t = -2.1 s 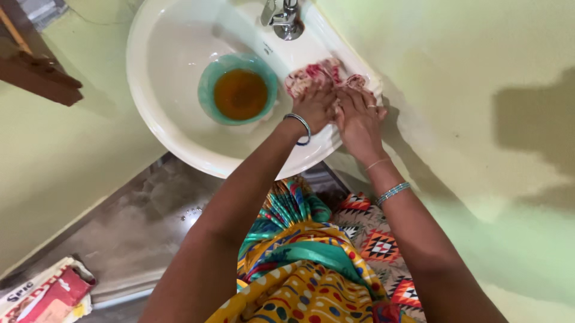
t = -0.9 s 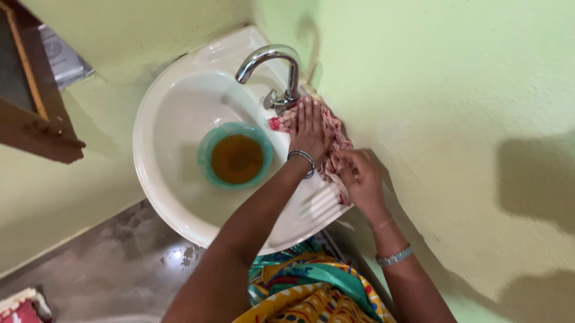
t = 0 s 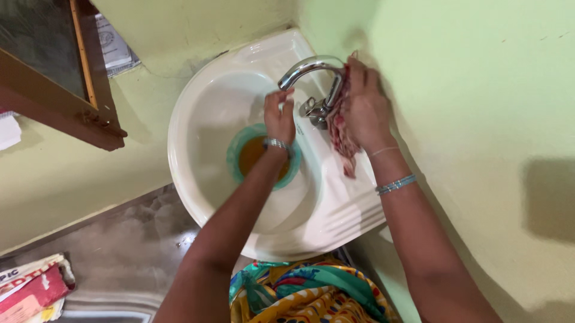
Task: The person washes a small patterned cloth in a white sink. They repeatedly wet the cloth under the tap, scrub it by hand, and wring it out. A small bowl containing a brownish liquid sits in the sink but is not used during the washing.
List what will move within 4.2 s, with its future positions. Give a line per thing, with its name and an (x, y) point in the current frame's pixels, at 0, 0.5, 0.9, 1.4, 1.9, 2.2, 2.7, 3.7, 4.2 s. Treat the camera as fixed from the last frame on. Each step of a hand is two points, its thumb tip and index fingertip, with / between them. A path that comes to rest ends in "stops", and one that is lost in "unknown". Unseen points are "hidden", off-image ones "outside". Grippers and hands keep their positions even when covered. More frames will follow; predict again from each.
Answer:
pink and red patterned cloth: (344, 121) (338, 104) (329, 118) (331, 128) (349, 192) (379, 159) (366, 144) (371, 198) (297, 250)
left hand: (292, 102)/(290, 93) (326, 91)/(326, 87) (313, 127)/(311, 126) (310, 116)/(310, 117) (331, 162)/(328, 158) (352, 136)/(344, 119) (368, 129)/(350, 102) (373, 230)/(383, 213) (289, 280)/(306, 265)
right hand: (354, 93)/(355, 62) (342, 135)/(351, 101) (333, 121)/(342, 95) (332, 142)/(336, 123) (359, 203)/(362, 187) (414, 178)/(417, 161) (383, 215)/(388, 194) (375, 278)/(380, 261) (319, 264)/(327, 248)

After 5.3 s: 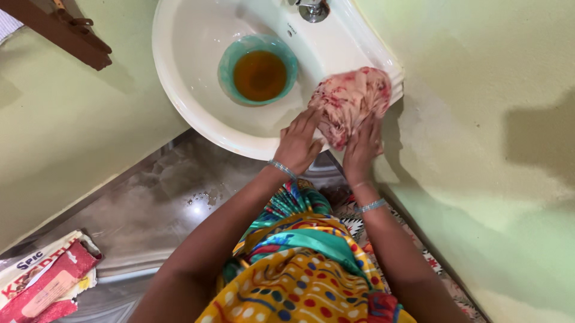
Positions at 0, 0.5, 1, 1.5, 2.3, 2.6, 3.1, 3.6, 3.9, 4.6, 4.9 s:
pink and red patterned cloth: (350, 103) (381, 118) (345, 46) (335, 38) (289, 123) (349, 108) (394, 78) (290, 137) (249, 126) (216, 112) (227, 123)
left hand: (320, 147)/(320, 112) (353, 141)/(351, 128) (313, 122)/(307, 104) (269, 123)/(266, 111) (270, 144)/(271, 129) (276, 147)/(279, 132) (261, 129)/(262, 121) (242, 150)/(245, 139) (225, 153)/(226, 142) (232, 158)/(226, 147) (228, 148)/(224, 136)
right hand: (354, 132)/(372, 112) (404, 115)/(415, 98) (327, 76)/(337, 37) (325, 57)/(337, 38) (293, 149)/(292, 129) (343, 114)/(355, 102) (382, 102)/(397, 79) (285, 158)/(273, 140) (247, 154)/(231, 134) (228, 139)/(214, 121) (243, 150)/(228, 132)

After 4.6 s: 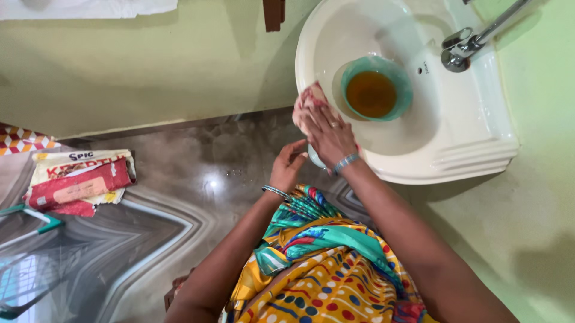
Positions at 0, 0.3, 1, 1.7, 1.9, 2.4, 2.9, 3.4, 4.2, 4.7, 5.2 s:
pink and red patterned cloth: (314, 109) (319, 123) (298, 66) (298, 58) (319, 25) (312, 28) (323, 108) (401, 12) (423, 3) (424, 44) (427, 96)
wood-framed glass cabinet door: (273, 14) (273, 14) outside outside stops
left hand: (306, 156)/(303, 142) (309, 145)/(309, 133) (286, 25)/outside (291, 77)/(278, 58) (310, 98)/(292, 71) (293, 93)/(275, 73) (311, 88)/(311, 77) (327, 68)/(327, 58) (429, 18)/outside (414, 63)/(431, 38) (420, 124)/(437, 99)
right hand: (311, 137)/(308, 115) (321, 154)/(316, 131) (285, 71)/(282, 51) (290, 69)/(286, 44) (308, 24)/outside (302, 53)/(301, 33) (330, 131)/(318, 119) (413, 0)/outside (425, 67)/(425, 50) (420, 83)/(417, 71) (449, 98)/(451, 82)

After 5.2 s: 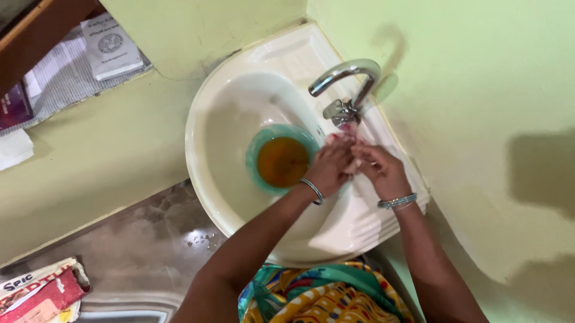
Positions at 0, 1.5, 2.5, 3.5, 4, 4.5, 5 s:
pink and red patterned cloth: (345, 149) (370, 38) (358, 141) (369, 133) (327, 155) (350, 74) (367, 98)
left hand: (349, 179)/(355, 150) (336, 101)/(328, 56) (329, 109)/(335, 60) (323, 89)/(330, 80) (309, 129)/(311, 128) (333, 101)/(334, 67) (313, 113)/(308, 84)
right hand: (360, 163)/(355, 148) (357, 55)/(375, 24) (373, 148)/(362, 121) (373, 133)/(373, 109) (336, 146)/(332, 123) (336, 98)/(350, 60) (369, 120)/(373, 83)

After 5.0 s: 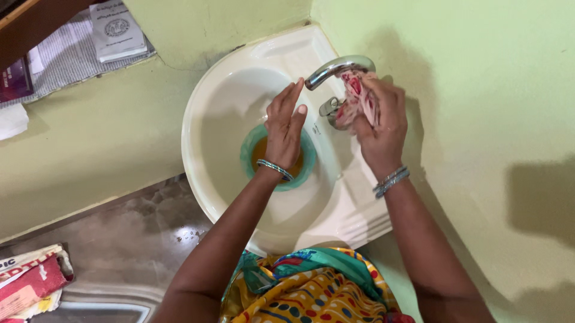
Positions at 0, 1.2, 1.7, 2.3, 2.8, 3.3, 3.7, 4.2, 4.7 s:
pink and red patterned cloth: (358, 99) (383, 99) (341, 140) (395, 102) (346, 161) (299, 128) (294, 53) (330, 82) (311, 50)
left hand: (305, 109)/(303, 82) (328, 91)/(335, 82) (327, 116)/(334, 104) (333, 123)/(341, 114) (330, 154)/(334, 147) (281, 141)/(286, 129) (293, 74)/(286, 55) (324, 122)/(331, 99) (305, 69)/(312, 58)
right hand: (359, 121)/(364, 85) (392, 112)/(403, 84) (348, 161)/(347, 138) (386, 131)/(395, 109) (352, 180)/(345, 167) (309, 161)/(304, 134) (318, 152)/(313, 136) (327, 152)/(322, 142) (322, 156)/(316, 143)

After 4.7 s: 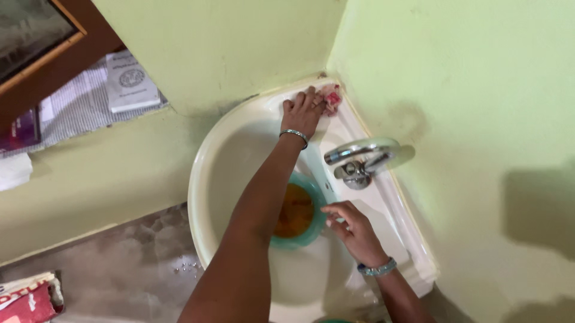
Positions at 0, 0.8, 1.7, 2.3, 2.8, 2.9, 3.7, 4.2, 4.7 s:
pink and red patterned cloth: (323, 100) (337, 171) (367, 189) (378, 256) (338, 306) (330, 313) (307, 117) (322, 104) (347, 118)
left hand: (316, 113)/(324, 101) (327, 198)/(342, 183) (352, 195)/(362, 182) (355, 260)/(372, 253) (320, 295)/(335, 290) (315, 290)/(329, 285) (274, 106)/(271, 98) (346, 123)/(342, 103) (361, 138)/(366, 119)
right hand: (329, 222)/(323, 208) (329, 242)/(325, 228) (386, 266)/(388, 252) (390, 288)/(392, 274) (364, 291)/(362, 270) (350, 293)/(342, 266) (338, 82)/(334, 57) (365, 94)/(364, 75) (375, 101)/(375, 81)

